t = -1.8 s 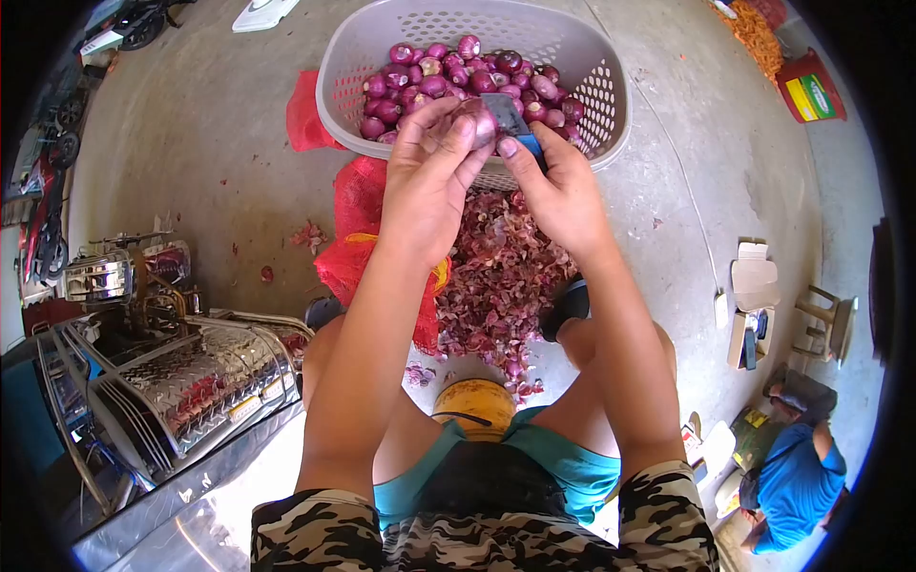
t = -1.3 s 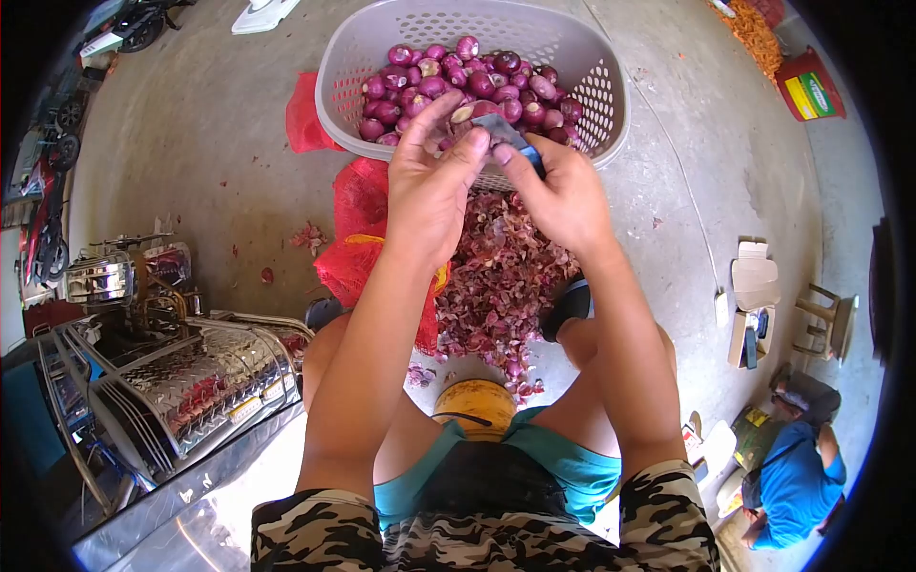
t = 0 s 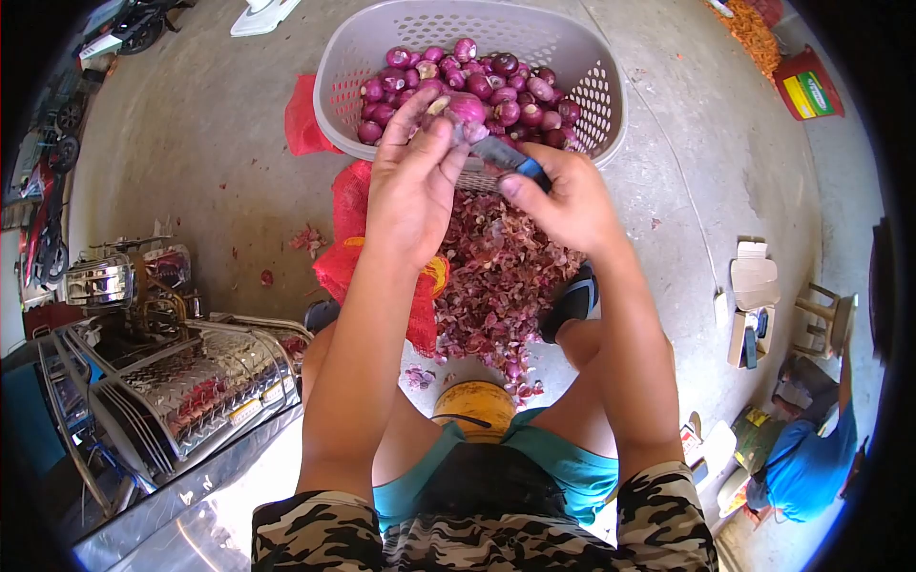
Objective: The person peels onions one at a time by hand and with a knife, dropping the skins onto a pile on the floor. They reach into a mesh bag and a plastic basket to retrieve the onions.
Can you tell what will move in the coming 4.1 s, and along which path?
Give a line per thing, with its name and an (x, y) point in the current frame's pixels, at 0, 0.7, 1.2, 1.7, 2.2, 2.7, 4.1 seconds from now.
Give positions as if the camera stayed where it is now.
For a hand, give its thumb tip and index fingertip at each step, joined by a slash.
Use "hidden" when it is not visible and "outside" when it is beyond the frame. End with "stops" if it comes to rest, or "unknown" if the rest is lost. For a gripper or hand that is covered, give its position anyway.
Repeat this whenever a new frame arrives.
blue-handled knife: (521, 164) (540, 133) (528, 140) (528, 151) (439, 230) (481, 162) (412, 227)
red onion: (458, 116) (488, 127) (479, 125) (433, 114) hidden hidden hidden
red mesh bag with yellow drawstring: (366, 257) (366, 257) (366, 257) (366, 257) (366, 257) (404, 244) (379, 230)
left hand: (429, 120)/(434, 89) (457, 137)/(457, 101) (469, 136)/(459, 95) (417, 115)/(421, 106) (345, 111)/(343, 99) (373, 236)/(409, 225) (422, 218)/(413, 212)
right hand: (496, 185)/(519, 178) (507, 146)/(525, 142) (501, 152)/(505, 142) (513, 177)/(543, 161) (433, 261)/(465, 227) (468, 195)/(473, 185) (417, 258)/(425, 236)

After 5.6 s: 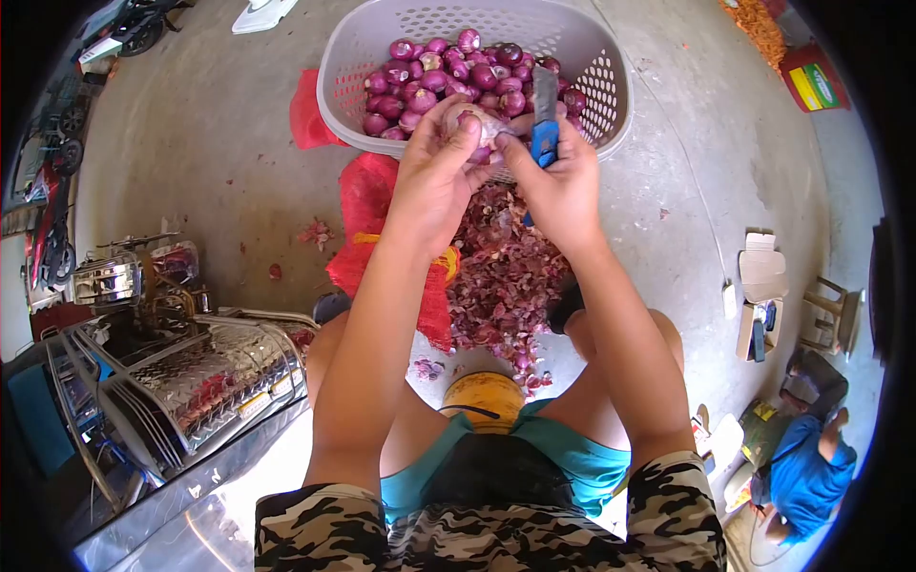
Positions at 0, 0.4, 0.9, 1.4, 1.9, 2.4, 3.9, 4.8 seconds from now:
blue-handled knife: (544, 134) (531, 150) (547, 132) (546, 148) (516, 153) (497, 151) (550, 142) (529, 136)
red onion: (469, 133) (467, 145) (491, 203) (480, 170) (473, 163) (467, 161) (481, 144) (483, 140)
left hand: (466, 119)/(467, 96) (453, 126)/(469, 107) (500, 158)/(508, 156) (468, 132)/(501, 131) (445, 120)/(486, 120) (433, 124)/(470, 121) (488, 168)/(467, 86) (487, 157)/(456, 77)
right hand: (504, 139)/(513, 133) (520, 175)/(528, 149) (524, 150)/(524, 138) (543, 174)/(552, 159) (486, 169)/(512, 179) (477, 161)/(511, 187) (526, 148)/(539, 149) (495, 144)/(530, 172)

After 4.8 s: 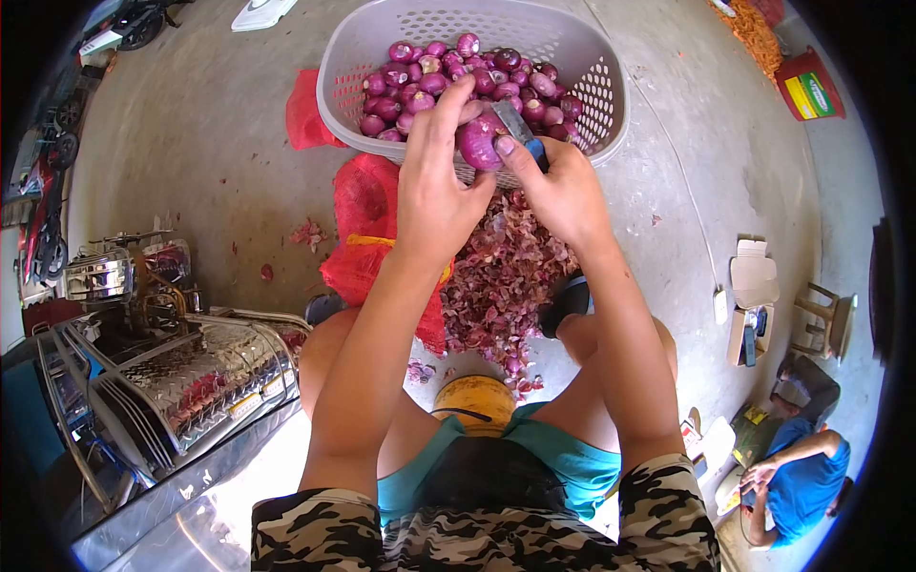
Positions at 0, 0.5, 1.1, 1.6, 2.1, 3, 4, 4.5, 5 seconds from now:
blue-handled knife: (528, 140) (510, 145) (507, 162) (534, 154) (518, 185) (405, 308) (430, 236) (447, 227) (433, 206)
red onion: (484, 143) (481, 145) (477, 145) (469, 138) (464, 75) hidden hidden hidden hidden
red mesh bag with yellow drawstring: (372, 250) (372, 250) (372, 250) (372, 250) (372, 250) (391, 243) (377, 229) (370, 234) (378, 215)
left hand: (487, 160)/(460, 80) (488, 160)/(450, 74) (478, 165)/(467, 85) (475, 160)/(467, 111) (420, 91)/(393, 78) (271, 128)/(267, 129) unknown
right hand: (495, 147)/(527, 175) (492, 147)/(507, 182) (512, 135)/(507, 179) (536, 127)/(527, 180) (505, 204)/(528, 194) (415, 328)/(421, 303) (410, 269)/(413, 254) (420, 248)/(430, 238) (418, 227)/(435, 217)

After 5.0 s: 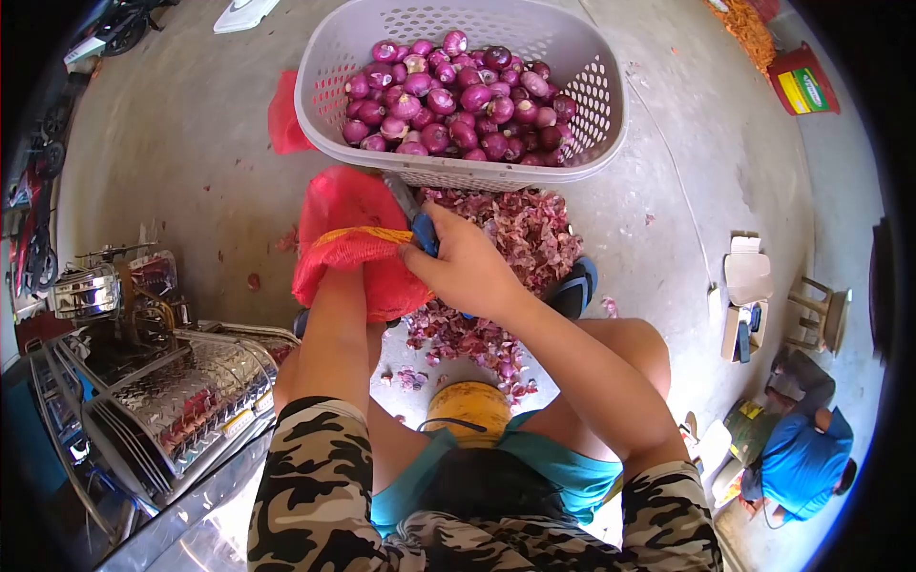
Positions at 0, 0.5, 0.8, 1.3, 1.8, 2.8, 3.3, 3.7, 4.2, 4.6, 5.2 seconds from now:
blue-handled knife: (421, 226) (406, 243) (444, 202) (540, 159) (574, 159) (540, 180) (538, 165) (538, 163) (511, 168) (496, 162) (510, 176)
large red onion: hidden hidden hidden (438, 150) (476, 153) (430, 151) (479, 169) (477, 169) (466, 168) (465, 162) (467, 155)
red mesh bag with yellow drawstring: (361, 243) (362, 243) (368, 247) (423, 309) stops
right hand: (405, 250)/(423, 238) (401, 267)/(419, 251) (424, 231)/(445, 216) (504, 143)/(506, 166) (526, 145)/(533, 136) (521, 185)/(542, 184) (499, 189)/(507, 171) (492, 182)/(511, 170) (479, 184)/(502, 191) (489, 170)/(493, 195) (509, 159)/(500, 211)

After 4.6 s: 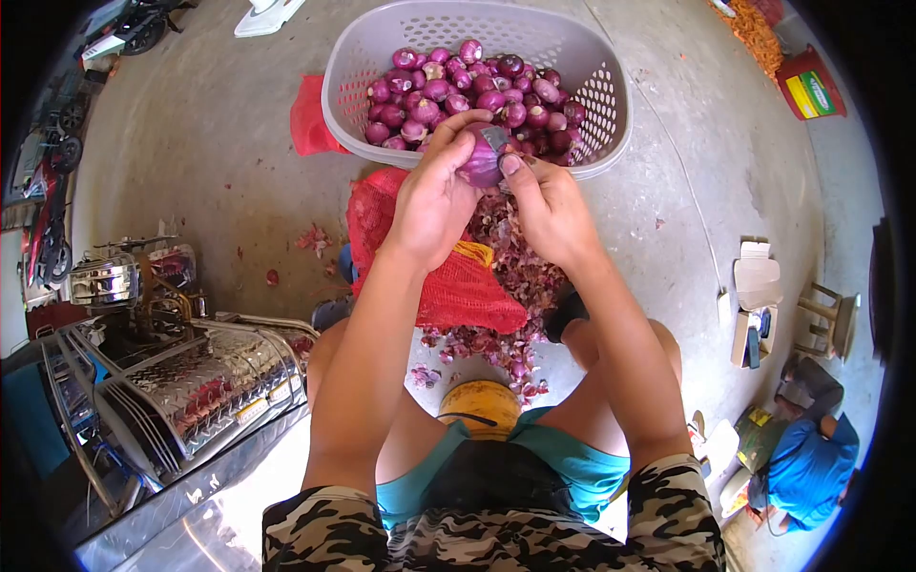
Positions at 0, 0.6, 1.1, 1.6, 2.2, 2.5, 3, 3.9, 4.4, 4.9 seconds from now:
blue-handled knife: (508, 156) (520, 167) (532, 183) (543, 185) (539, 169) (551, 150) (538, 154) (531, 173) (550, 161) (530, 147)
large red onion: (481, 154) (483, 146) (485, 140) (487, 133) (440, 133) (482, 156) (487, 159) (480, 133) (441, 127) (441, 137)
left hand: (458, 134)/(485, 111) (478, 144)/(478, 104) (496, 161)/(468, 99) (510, 164)/(458, 96) (473, 162)/(436, 84) (501, 195)/(483, 112) (504, 196)/(488, 120) (497, 163)/(471, 94) (401, 113)/(445, 86) (415, 116)/(465, 105)
right hand: (501, 161)/(506, 187) (519, 151)/(511, 199) (534, 148)/(521, 210) (559, 137)/(529, 199) (527, 179)/(533, 171) (524, 166)/(530, 144) (508, 160)/(525, 158) (542, 141)/(525, 186) (550, 156)/(555, 158) (531, 155)/(530, 145)

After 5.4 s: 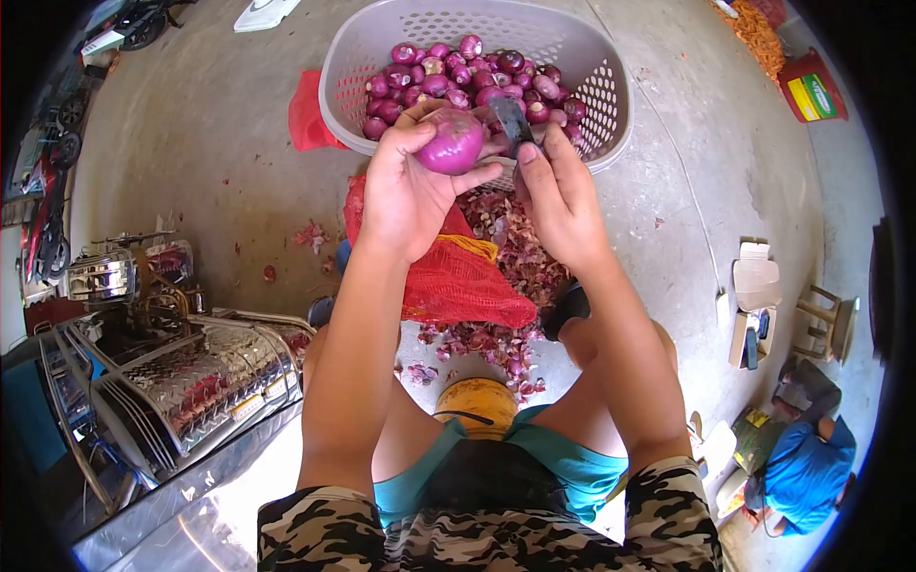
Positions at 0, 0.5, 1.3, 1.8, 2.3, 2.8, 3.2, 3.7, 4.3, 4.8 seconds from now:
blue-handled knife: (521, 143) (530, 140) (509, 153) (502, 154) (510, 154) (507, 163) (491, 188) (494, 174) stops
large red onion: (449, 142) (457, 154) (455, 149) (455, 150) (445, 140) (426, 149) (446, 158) (440, 152) stops
left hand: (422, 122)/(452, 103) (440, 142)/(455, 113) (449, 154)/(447, 107) (451, 156)/(442, 108) (436, 139)/(429, 100) (416, 128)/(420, 111) (428, 136)/(441, 118) (429, 134)/(426, 112) (416, 131)/(420, 116) (412, 127)/(428, 118)
right hand: (521, 152)/(525, 153) (518, 145)/(524, 130) (507, 167)/(512, 170) (499, 166)/(511, 167) (504, 169)/(512, 172) (509, 166)/(516, 163) (491, 176)/(491, 173) (497, 182)/(509, 168) (489, 191)/(506, 182) (492, 185)/(510, 178)

